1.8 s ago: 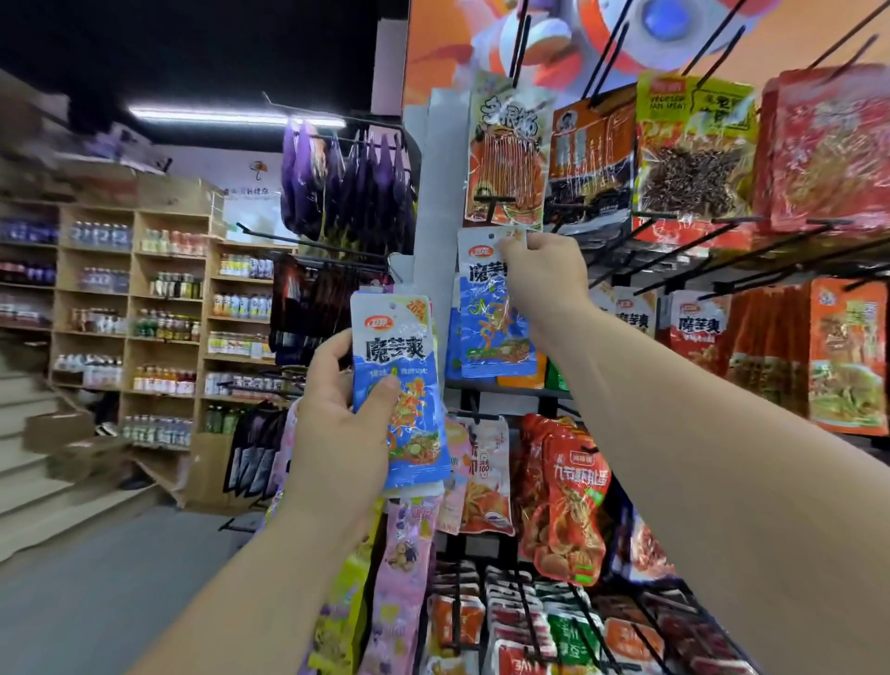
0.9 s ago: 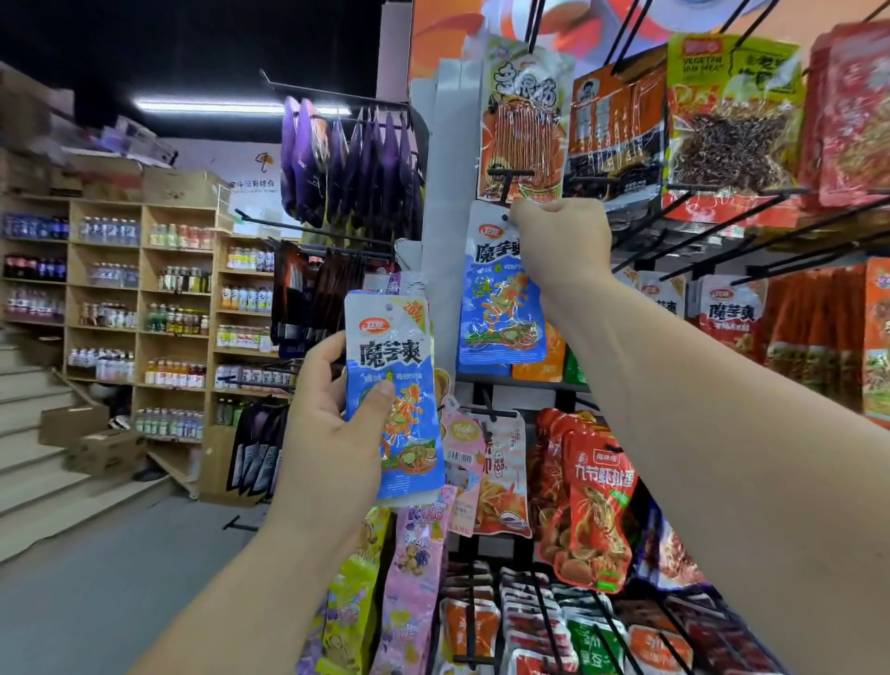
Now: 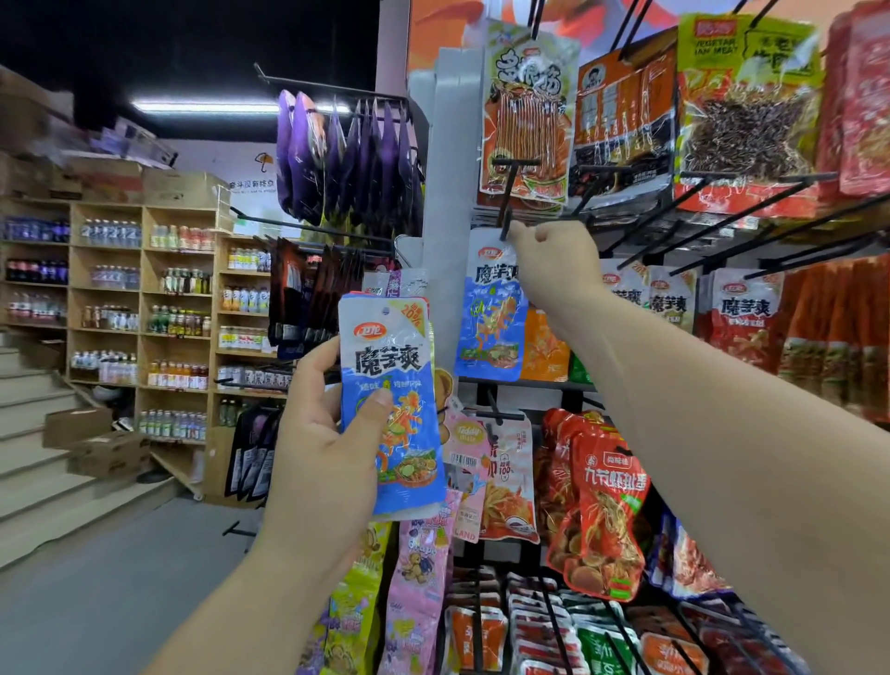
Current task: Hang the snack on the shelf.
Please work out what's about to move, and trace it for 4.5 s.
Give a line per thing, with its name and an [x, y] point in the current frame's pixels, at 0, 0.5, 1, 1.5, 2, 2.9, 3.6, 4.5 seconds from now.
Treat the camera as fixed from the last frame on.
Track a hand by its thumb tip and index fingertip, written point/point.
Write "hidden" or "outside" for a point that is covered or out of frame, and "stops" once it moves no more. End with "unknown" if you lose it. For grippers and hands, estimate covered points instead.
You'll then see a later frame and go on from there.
blue konjac snack packet: [492, 305] [496, 310] [485, 316] [505, 325] stops
blue konjac snack packet: [391, 405] [392, 414] [388, 422] [431, 464] [490, 526] [509, 286] [514, 284] [470, 311]
blue konjac snack packet: hidden hidden hidden hidden [446, 488] [404, 403] [379, 417] [382, 413]
left hand: [382, 390]/[363, 342] [385, 393]/[368, 349] [378, 402]/[361, 356] [426, 453]/[393, 388] [457, 499]/[439, 439] [385, 383]/[374, 339] [364, 400]/[353, 356] [368, 396]/[357, 350]
right hand: [515, 225]/[541, 260] [487, 318]/[496, 270] [470, 347]/[474, 287] [458, 397]/[487, 419] [504, 489]/[520, 496] [522, 216]/[555, 232] [517, 205]/[559, 232] [493, 296]/[527, 288]

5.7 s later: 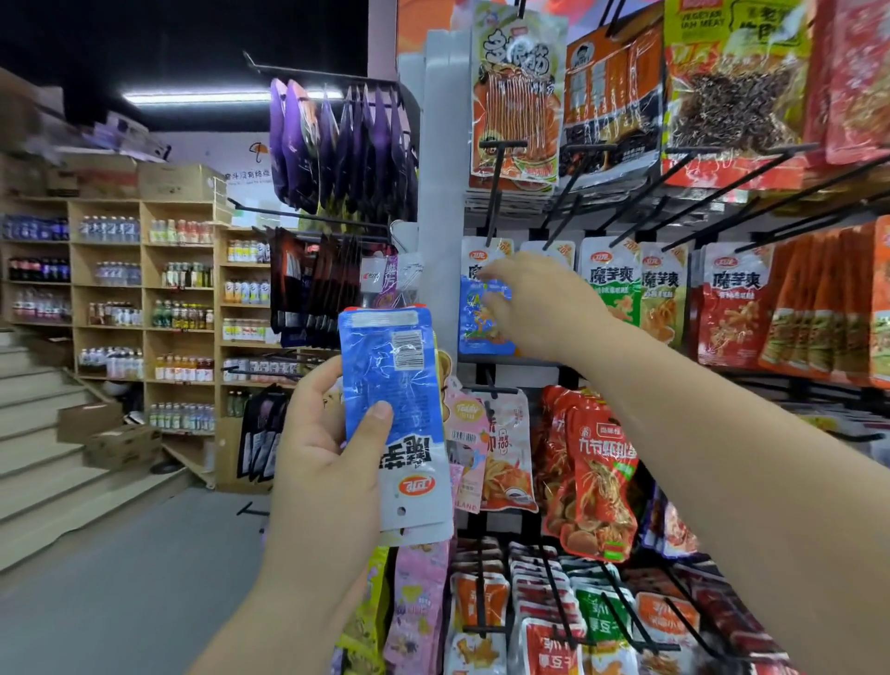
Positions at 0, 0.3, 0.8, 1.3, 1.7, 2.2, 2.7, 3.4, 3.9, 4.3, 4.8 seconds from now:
blue konjac snack packet: [396, 419] [449, 531] outside outside outside [498, 593] [540, 309] [503, 280] [492, 287] [488, 291] [484, 297]
gold konjac snack packet: hidden hidden outside outside outside [433, 560] [424, 387] [408, 380] [397, 400] [411, 400] [413, 404]
red konjac snack packet: hidden hidden hidden hidden hidden hidden [454, 328] [439, 322] [427, 337] [445, 346] [444, 347]
left hand: [379, 401]/[369, 355] [432, 512]/[421, 456] outside/[408, 642] outside outside [470, 593]/[444, 499] [428, 374]/[424, 338] [411, 360]/[412, 324] [401, 379]/[399, 345] [416, 380]/[412, 345] [419, 384]/[414, 345]
right hand: [489, 290]/[482, 272] [451, 532]/[475, 508] outside outside outside [507, 512]/[525, 548] [539, 234]/[555, 263] [511, 210]/[541, 222] [487, 291]/[516, 214] [477, 322]/[469, 247] [468, 309]/[471, 271]

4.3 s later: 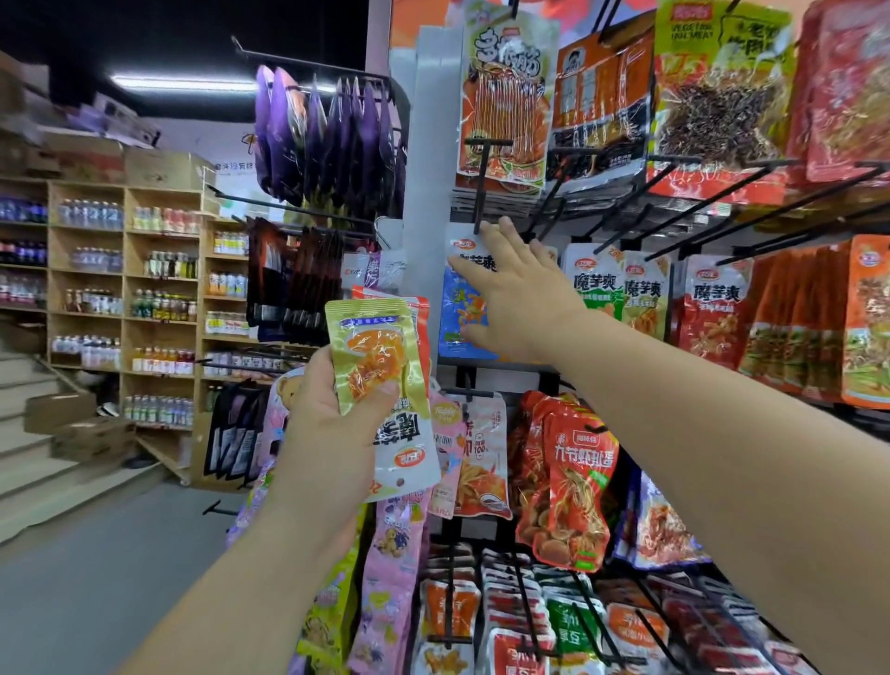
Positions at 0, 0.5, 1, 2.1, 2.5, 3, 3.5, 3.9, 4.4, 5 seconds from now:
gold konjac snack packet: [382, 399] [385, 403] [564, 422] [726, 513] [792, 365] [730, 294] [679, 306] [673, 310] [650, 315] [810, 301]
red konjac snack packet: [420, 345] [419, 346] [509, 376] [631, 421] [602, 303] [604, 307] [616, 324] [607, 326] [618, 326] [768, 373]
left hand: [389, 379]/[386, 343] [392, 383]/[388, 343] [570, 427]/[536, 356] [644, 460]/[621, 398] [595, 316]/[619, 294] [593, 318]/[618, 298] [609, 324]/[628, 307] [602, 328]/[608, 309] [607, 328]/[624, 315] [683, 343]/[726, 307]
right hand: [457, 323]/[452, 246] [449, 310]/[454, 271] [547, 371]/[570, 331] [688, 483]/[765, 489] [790, 307]/[777, 297] [754, 211]/[775, 250] [704, 269]/[737, 231] [657, 323]/[662, 251] [640, 322]/[636, 287] [799, 356]/[771, 339]

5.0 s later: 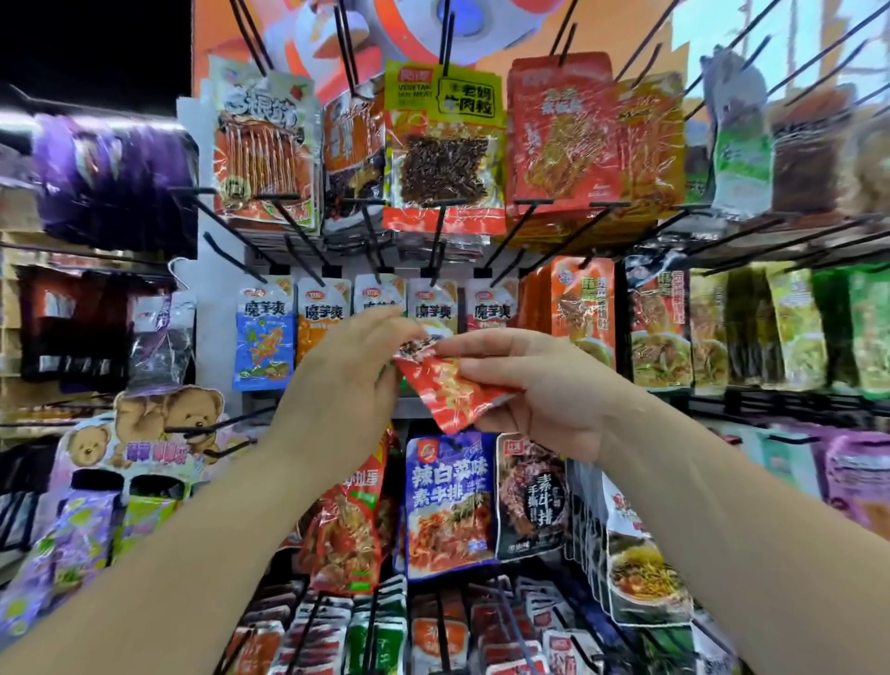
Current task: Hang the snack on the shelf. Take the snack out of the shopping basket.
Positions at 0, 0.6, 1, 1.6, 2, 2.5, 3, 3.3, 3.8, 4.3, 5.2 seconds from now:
red konjac snack packet: [448, 383] [507, 379] [516, 317] [512, 324] [508, 328] [495, 332] [485, 334] [483, 332] [487, 338] hidden hidden
left hand: [391, 362]/[418, 327] [495, 337]/[495, 320] [488, 338]/[489, 328] [501, 298]/[504, 312] [500, 315]/[494, 326] [470, 394]/[455, 429] [467, 395]/[458, 430] [467, 396]/[455, 430] [430, 409]/[437, 394] outside unknown
right hand: [456, 366]/[434, 354] [523, 293]/[522, 314] [538, 237]/[540, 264] [530, 250]/[533, 261] [515, 345]/[504, 299] [498, 361]/[482, 307] [517, 358]/[491, 323] [522, 370]/[495, 330] [498, 386]/[482, 344] outside outside

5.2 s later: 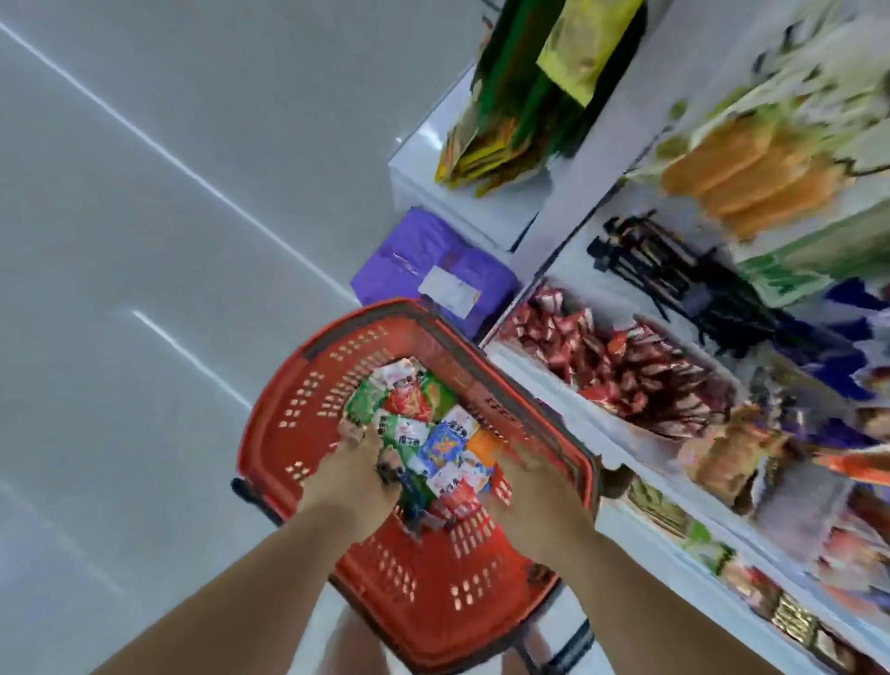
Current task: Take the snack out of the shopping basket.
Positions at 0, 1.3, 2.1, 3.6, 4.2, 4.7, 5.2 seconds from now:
bunch of green snack packets: [407, 448] [402, 451] [412, 452] [363, 405] [364, 403] [356, 406] [346, 423]
bunch of green and gold snack packets: hidden hidden hidden [394, 450] [391, 456] [402, 461] [440, 419]
blue konjac snack packet: hidden hidden hidden [386, 471] [387, 476] [398, 469] [445, 446]
left hand: [397, 477]/[374, 422] [386, 449]/[405, 423] [424, 447]/[422, 448] [375, 398]/[370, 380] [375, 397]/[368, 378] [369, 400]/[361, 387] [361, 415]/[349, 393]
right hand: [478, 483]/[489, 438] [398, 471]/[413, 454] [417, 448]/[410, 444] [378, 453]/[408, 424] [382, 480]/[393, 447] [391, 468]/[403, 459] [438, 454]/[436, 435]

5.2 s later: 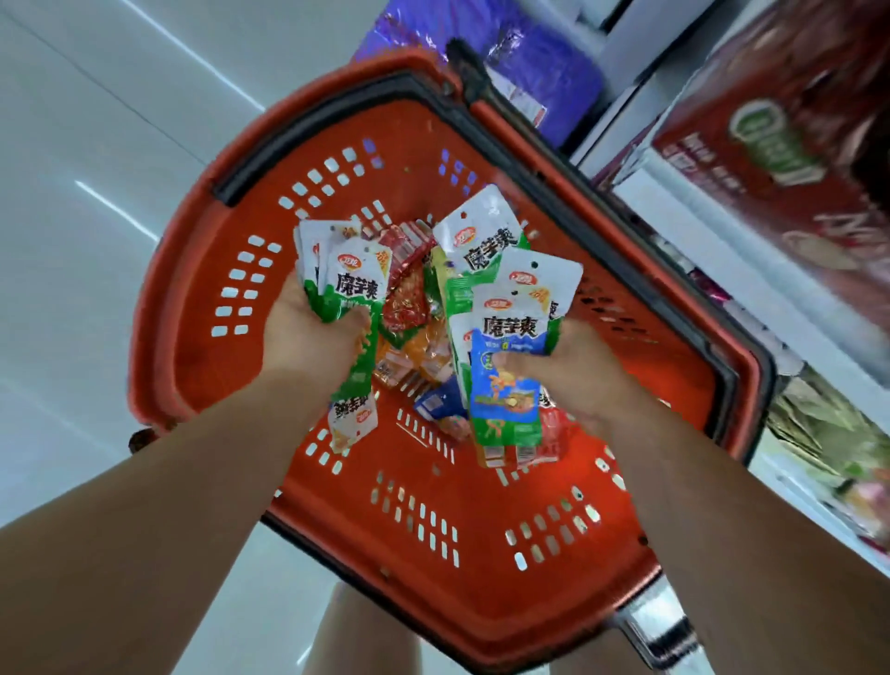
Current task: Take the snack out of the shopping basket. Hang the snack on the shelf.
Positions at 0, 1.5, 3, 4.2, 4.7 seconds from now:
bunch of green snack packets: [345, 320] [360, 296] hidden hidden hidden
bunch of green and gold snack packets: [498, 313] [435, 365] hidden hidden hidden
blue konjac snack packet: [508, 355] [449, 317] hidden hidden hidden
left hand: [369, 308]/[346, 271] [394, 281]/[379, 261] unknown
right hand: [495, 368]/[493, 338] [446, 319]/[448, 319] unknown

